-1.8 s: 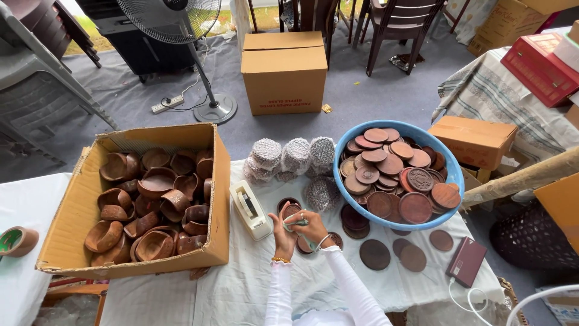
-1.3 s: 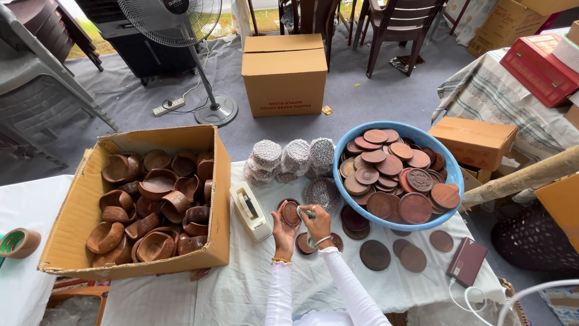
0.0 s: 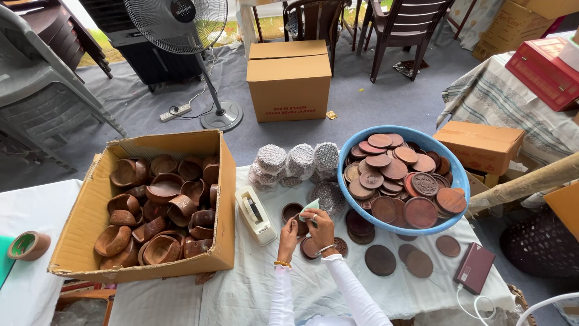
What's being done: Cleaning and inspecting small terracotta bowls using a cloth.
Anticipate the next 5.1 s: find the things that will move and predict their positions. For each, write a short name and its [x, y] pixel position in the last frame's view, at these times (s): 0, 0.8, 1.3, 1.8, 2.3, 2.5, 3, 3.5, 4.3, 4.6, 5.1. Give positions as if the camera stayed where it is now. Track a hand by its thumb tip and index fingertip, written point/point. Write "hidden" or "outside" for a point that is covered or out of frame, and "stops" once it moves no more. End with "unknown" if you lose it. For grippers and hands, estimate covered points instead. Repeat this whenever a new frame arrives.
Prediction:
light green cloth: [311, 209] [315, 219] [311, 226] [314, 220] [310, 216] [309, 226] [297, 217] [310, 219] [301, 232] [313, 214] [301, 214]
round brown coaster: [299, 226] [300, 225] [295, 222] [296, 217] [298, 223] [292, 216] [297, 228] [297, 217] [287, 216] stops
left hand: [294, 219]/[301, 215] [292, 218]/[297, 215] [290, 218]/[294, 215] [287, 217]/[288, 213] [298, 221]/[296, 213] [295, 216]/[289, 208] [297, 226]/[295, 221] [292, 218]/[288, 211] [286, 219]/[280, 214] [281, 219]/[284, 213] [287, 219]/[290, 211]
right hand: [305, 218]/[302, 212] [308, 217]/[309, 210] [302, 216]/[302, 209] [306, 214]/[308, 207] [303, 215]/[300, 207] [304, 214]/[304, 205] [302, 223]/[294, 217] [307, 217]/[310, 205] [304, 224]/[304, 214] [312, 216]/[315, 204] [301, 231]/[297, 220]

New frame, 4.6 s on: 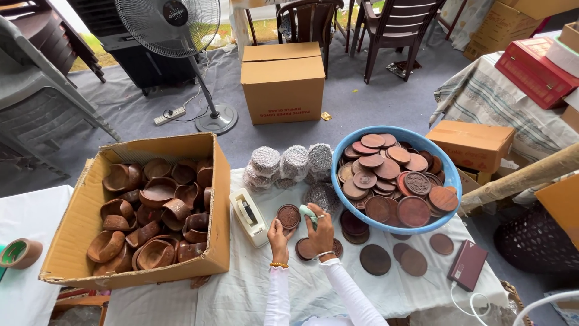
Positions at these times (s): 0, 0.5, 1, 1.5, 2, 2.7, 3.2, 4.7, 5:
light green cloth: [308, 214] [296, 214] [301, 218] [310, 215] [310, 217] [309, 215] [310, 217] [310, 219] [300, 228]
round brown coaster: [289, 217] [287, 218] [294, 225] [300, 225] [298, 223] [298, 225] [298, 224] [298, 223] [297, 219]
left hand: [278, 220]/[280, 213] [283, 219]/[286, 212] [290, 221]/[294, 214] [292, 221]/[298, 216] [289, 221]/[294, 214] [292, 221]/[297, 216] [290, 222]/[295, 217] [291, 221]/[296, 215] [286, 222]/[290, 216]
right hand: [307, 215]/[310, 204] [297, 231]/[292, 220] [299, 229]/[295, 219] [306, 220]/[304, 210] [306, 224]/[302, 214] [305, 221]/[303, 211] [305, 222]/[303, 213] [305, 218]/[306, 210] [297, 229]/[296, 220]

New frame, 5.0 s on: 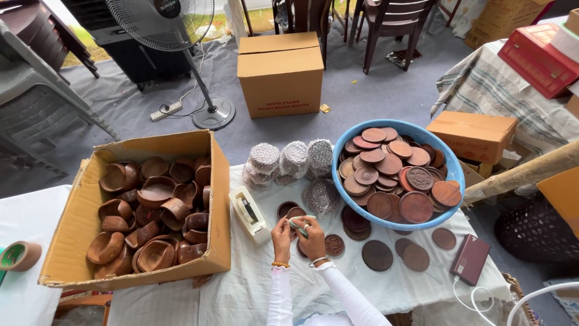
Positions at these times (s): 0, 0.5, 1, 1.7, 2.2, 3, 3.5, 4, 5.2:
light green cloth: [299, 226] [305, 218] [301, 218] [293, 216] [301, 218] [289, 214] [286, 216] [291, 217] [326, 237]
round brown coaster: [296, 216] [299, 225] [287, 215] [287, 220] [292, 223] hidden hidden hidden [278, 229]
left hand: [285, 219]/[289, 213] [291, 220]/[293, 215] [279, 219]/[279, 211] [276, 218]/[293, 210] [277, 219]/[291, 208] [281, 221]/[294, 211] [281, 221]/[295, 212] [282, 222]/[292, 213] [271, 223]/[276, 220]
right hand: [296, 227]/[295, 218] [304, 217]/[302, 209] [297, 219]/[301, 205] [291, 225]/[287, 213] [296, 224]/[294, 214] [287, 232]/[281, 217] [286, 232]/[281, 213] [288, 231]/[284, 212] [328, 226]/[333, 227]

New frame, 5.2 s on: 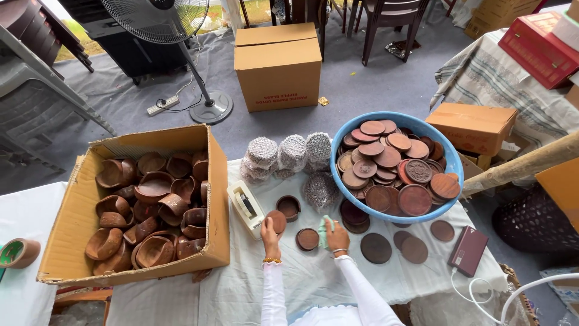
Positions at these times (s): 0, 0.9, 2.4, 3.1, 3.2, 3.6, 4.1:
light green cloth: [324, 231] [338, 239] [306, 229] [304, 238] [302, 232] [292, 200] [296, 203]
round brown coaster: [276, 222] [287, 209] stops
round brown coaster: [308, 238] [308, 238] hidden hidden hidden hidden [290, 211]
left hand: [269, 217]/[274, 213] [287, 218]/[287, 207] [268, 292]/[293, 272] [340, 244]/[302, 211] [323, 205]/[297, 187] [273, 199]/[292, 189] [275, 206]/[290, 198]
right hand: [326, 219]/[330, 221] [346, 224]/[344, 231] [293, 247]/[296, 229] [302, 244]/[302, 230] [304, 233]/[310, 220] [288, 206]/[291, 191] [298, 206]/[295, 195]

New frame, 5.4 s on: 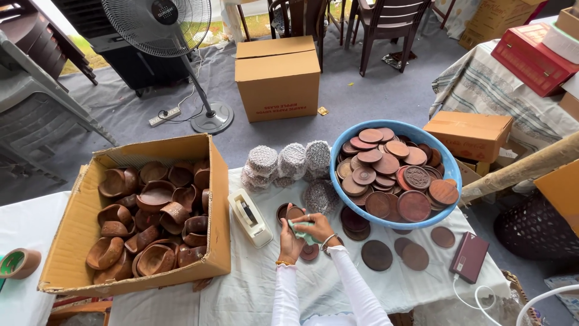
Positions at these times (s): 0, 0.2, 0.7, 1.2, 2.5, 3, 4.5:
light green cloth: [306, 234] [304, 223] [303, 225] [305, 232] [302, 220] [299, 232] [291, 228]
round brown coaster: [295, 216] [299, 218] [299, 217] [299, 219] [301, 218] [297, 221] [291, 236]
left hand: [281, 216]/[292, 203] [287, 215]/[298, 203] [288, 216]/[299, 204] [286, 218]/[297, 206] [288, 219]/[304, 212] [284, 219]/[295, 210] [289, 228]/[293, 224]

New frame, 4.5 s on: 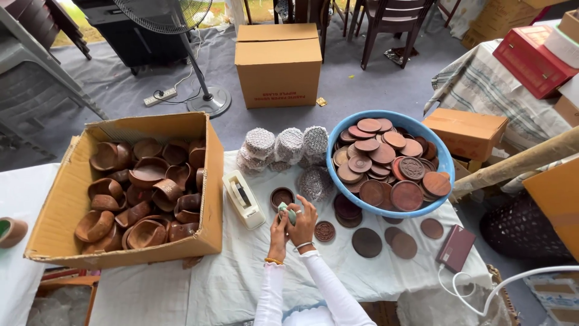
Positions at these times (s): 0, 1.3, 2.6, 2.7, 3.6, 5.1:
round brown coaster: [285, 220] hidden [287, 205] [292, 208] [295, 221] [291, 218]
right hand: [283, 212]/[289, 207] [288, 219]/[288, 211] [291, 216]/[292, 206] [299, 212]/[299, 203] [302, 213]/[298, 200] [292, 218]/[290, 209]

